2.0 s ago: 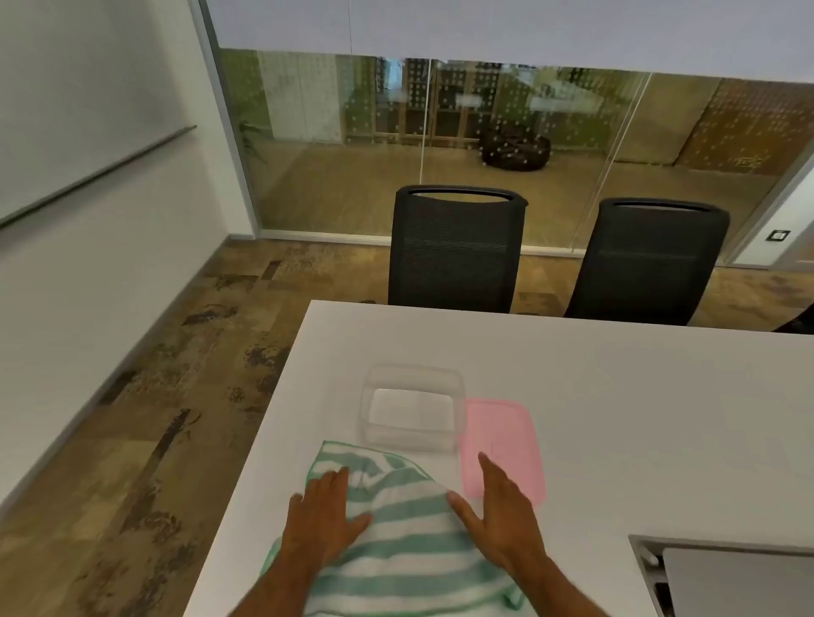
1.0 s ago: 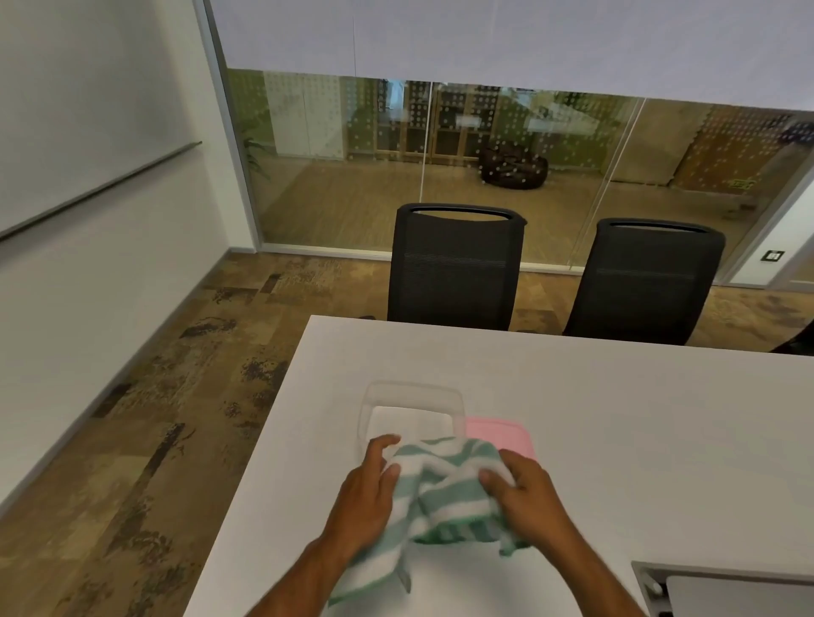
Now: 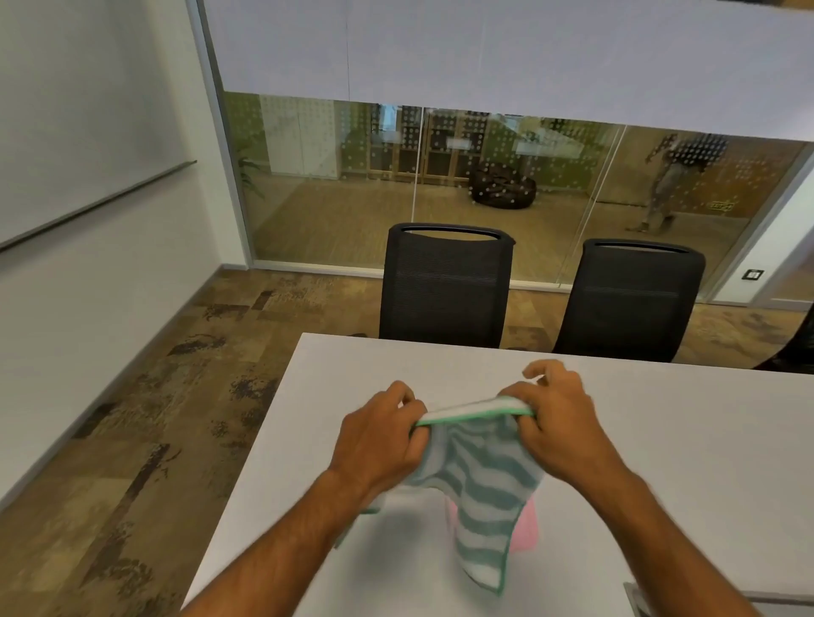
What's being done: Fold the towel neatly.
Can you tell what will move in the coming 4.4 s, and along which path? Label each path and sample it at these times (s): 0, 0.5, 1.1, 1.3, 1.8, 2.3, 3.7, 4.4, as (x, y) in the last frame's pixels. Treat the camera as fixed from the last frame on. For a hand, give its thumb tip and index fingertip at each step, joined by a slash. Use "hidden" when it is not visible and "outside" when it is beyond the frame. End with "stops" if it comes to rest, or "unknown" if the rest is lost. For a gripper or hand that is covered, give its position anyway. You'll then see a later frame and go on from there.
green and white striped towel: (476, 473) (477, 417) (462, 406) (457, 411) (421, 438) (410, 449) (433, 402) (433, 387)
left hand: (428, 419)/(421, 419) (363, 357)/(363, 360) (339, 335)/(342, 339) (347, 359)/(372, 354) (405, 364)/(422, 320) (394, 349)/(387, 322) (382, 323)/(369, 315) (356, 305)/(343, 309)
right hand: (509, 407)/(496, 398) (588, 333)/(570, 326) (621, 333)/(617, 329) (618, 338)/(586, 341) (434, 389)/(446, 383) (435, 391)/(433, 397) (523, 350)/(530, 361) (536, 333)/(538, 326)

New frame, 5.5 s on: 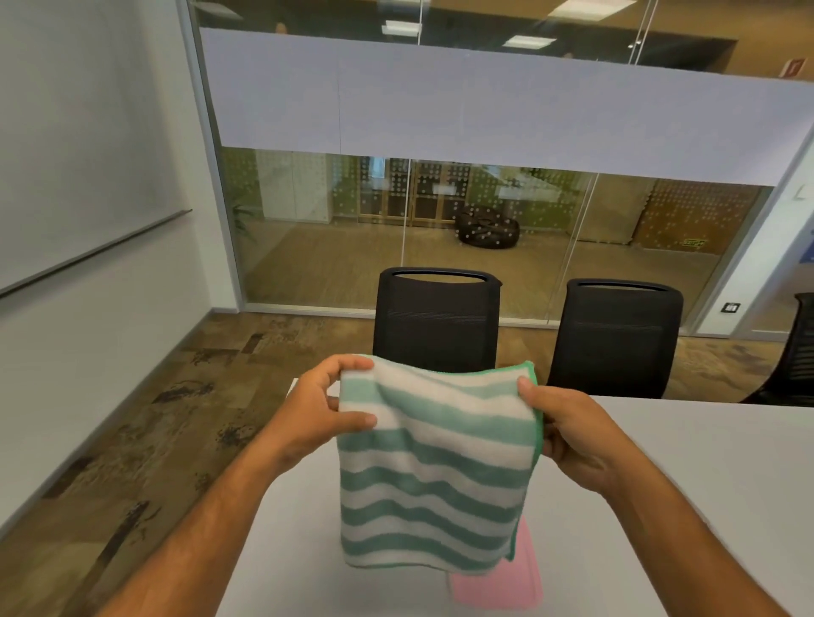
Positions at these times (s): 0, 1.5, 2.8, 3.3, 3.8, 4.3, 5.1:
green and white striped towel: (435, 464) (436, 462) (425, 438) (400, 494) (422, 476) (421, 470) (419, 468)
left hand: (378, 413)/(375, 369) (369, 403)/(369, 387) (359, 371)/(358, 371) (447, 428)/(443, 404) (387, 445)/(390, 393) (382, 414)/(395, 398) (383, 387)/(370, 358)
right hand: (515, 386)/(499, 391) (517, 406)/(517, 390) (510, 419)/(503, 412) (413, 467)/(414, 419) (442, 422)/(442, 400) (475, 415)/(475, 405) (488, 410)/(493, 375)

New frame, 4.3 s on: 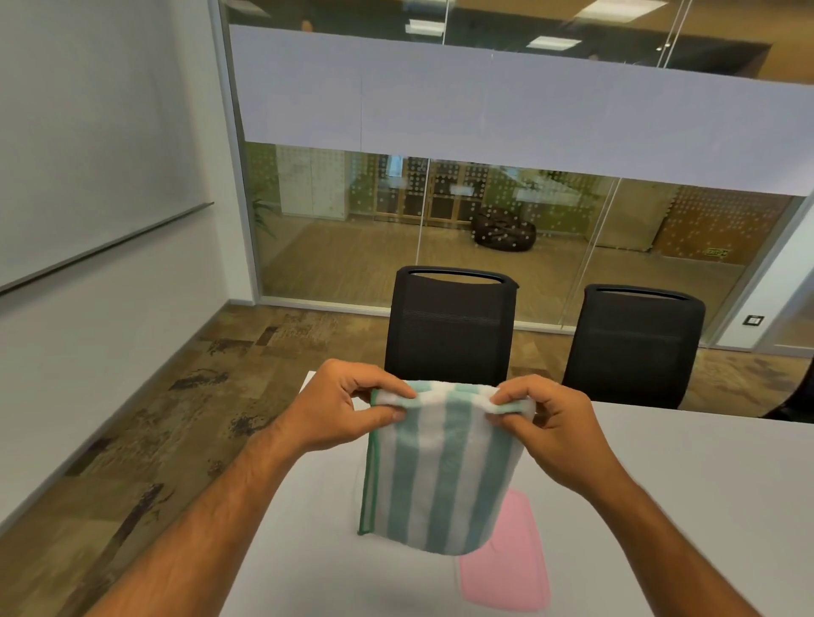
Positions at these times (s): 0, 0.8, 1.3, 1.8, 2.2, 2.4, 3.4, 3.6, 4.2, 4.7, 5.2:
green and white striped towel: (440, 464) (439, 464) (433, 473) (443, 490) (439, 493) (436, 497) (451, 486) (454, 484) (443, 468) (426, 455) (412, 464)
left hand: (403, 408)/(417, 392) (405, 381)/(394, 352) (405, 372)/(391, 342) (364, 378)/(416, 422) (422, 444)/(424, 437) (417, 444)/(418, 435) (382, 448)/(401, 460) (395, 440)/(407, 454) (412, 469)/(410, 428) (398, 458)/(404, 440) (387, 473)/(395, 458)
right hand: (494, 413)/(496, 403) (510, 408)/(515, 374) (466, 478)/(449, 443) (464, 469)/(450, 435) (472, 459)/(463, 442) (481, 484)/(470, 471) (522, 457)/(509, 470) (518, 454)/(506, 460) (484, 469)/(476, 444) (459, 472)/(458, 443) (443, 483)/(438, 459)

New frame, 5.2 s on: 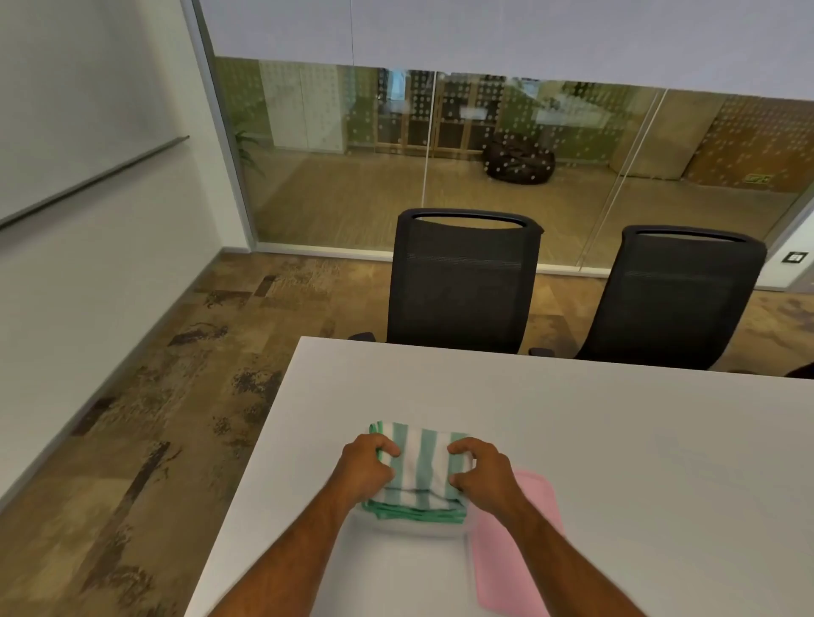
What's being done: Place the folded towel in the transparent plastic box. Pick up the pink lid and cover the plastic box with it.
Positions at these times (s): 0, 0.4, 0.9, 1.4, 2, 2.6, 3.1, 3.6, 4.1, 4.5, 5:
pink plastic lid: (511, 550) (511, 550) (511, 550) (511, 550) (509, 545) (571, 516) (538, 458) (463, 461) (417, 475) stops
left hand: (389, 472)/(398, 453) (389, 478)/(392, 463) (412, 476)/(393, 463) (455, 530)/(454, 513) (494, 592)/(484, 578) (540, 568)/(544, 564) (480, 481)/(495, 498) (420, 462)/(388, 424) (385, 472)/(356, 445) (387, 470)/(355, 446) (389, 472)/(361, 449)
right hand: (455, 485)/(449, 455) (446, 482)/(439, 457) (437, 487)/(438, 463) (563, 517)/(567, 502) (554, 581)/(565, 569) (612, 528)/(598, 527) (637, 459)/(592, 444) (514, 486)/(520, 447) (456, 488)/(480, 462) (455, 477)/(481, 461) (455, 474)/(464, 472)

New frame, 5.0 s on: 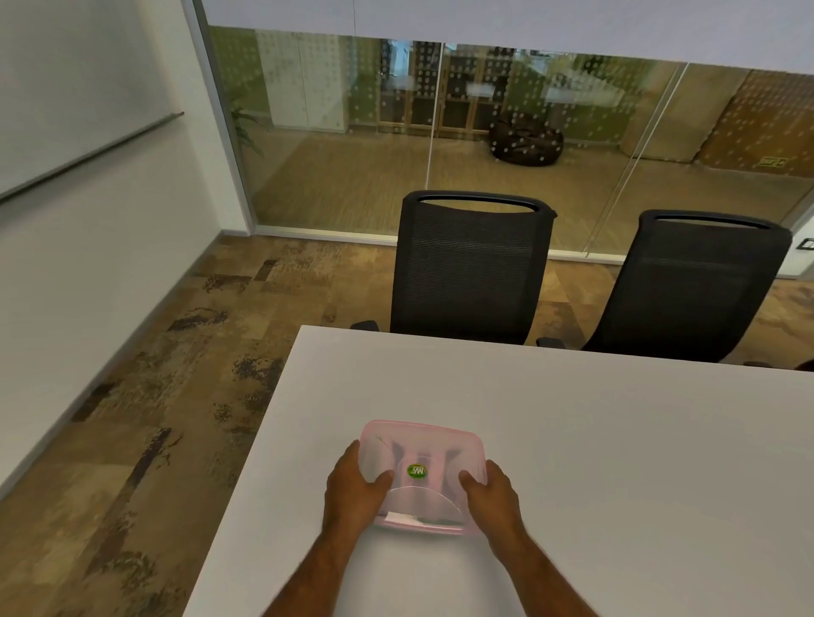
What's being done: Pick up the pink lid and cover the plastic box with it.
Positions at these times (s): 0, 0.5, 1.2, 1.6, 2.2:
left hand: (394, 471)/(365, 446) (372, 444)/(363, 444) (376, 447)/(361, 444) (375, 448)/(360, 449) (370, 501)/(352, 500)
right hand: (464, 474)/(472, 470) (481, 454)/(474, 466) (474, 464)/(479, 465) (476, 462)/(479, 473) (478, 522)/(479, 524)

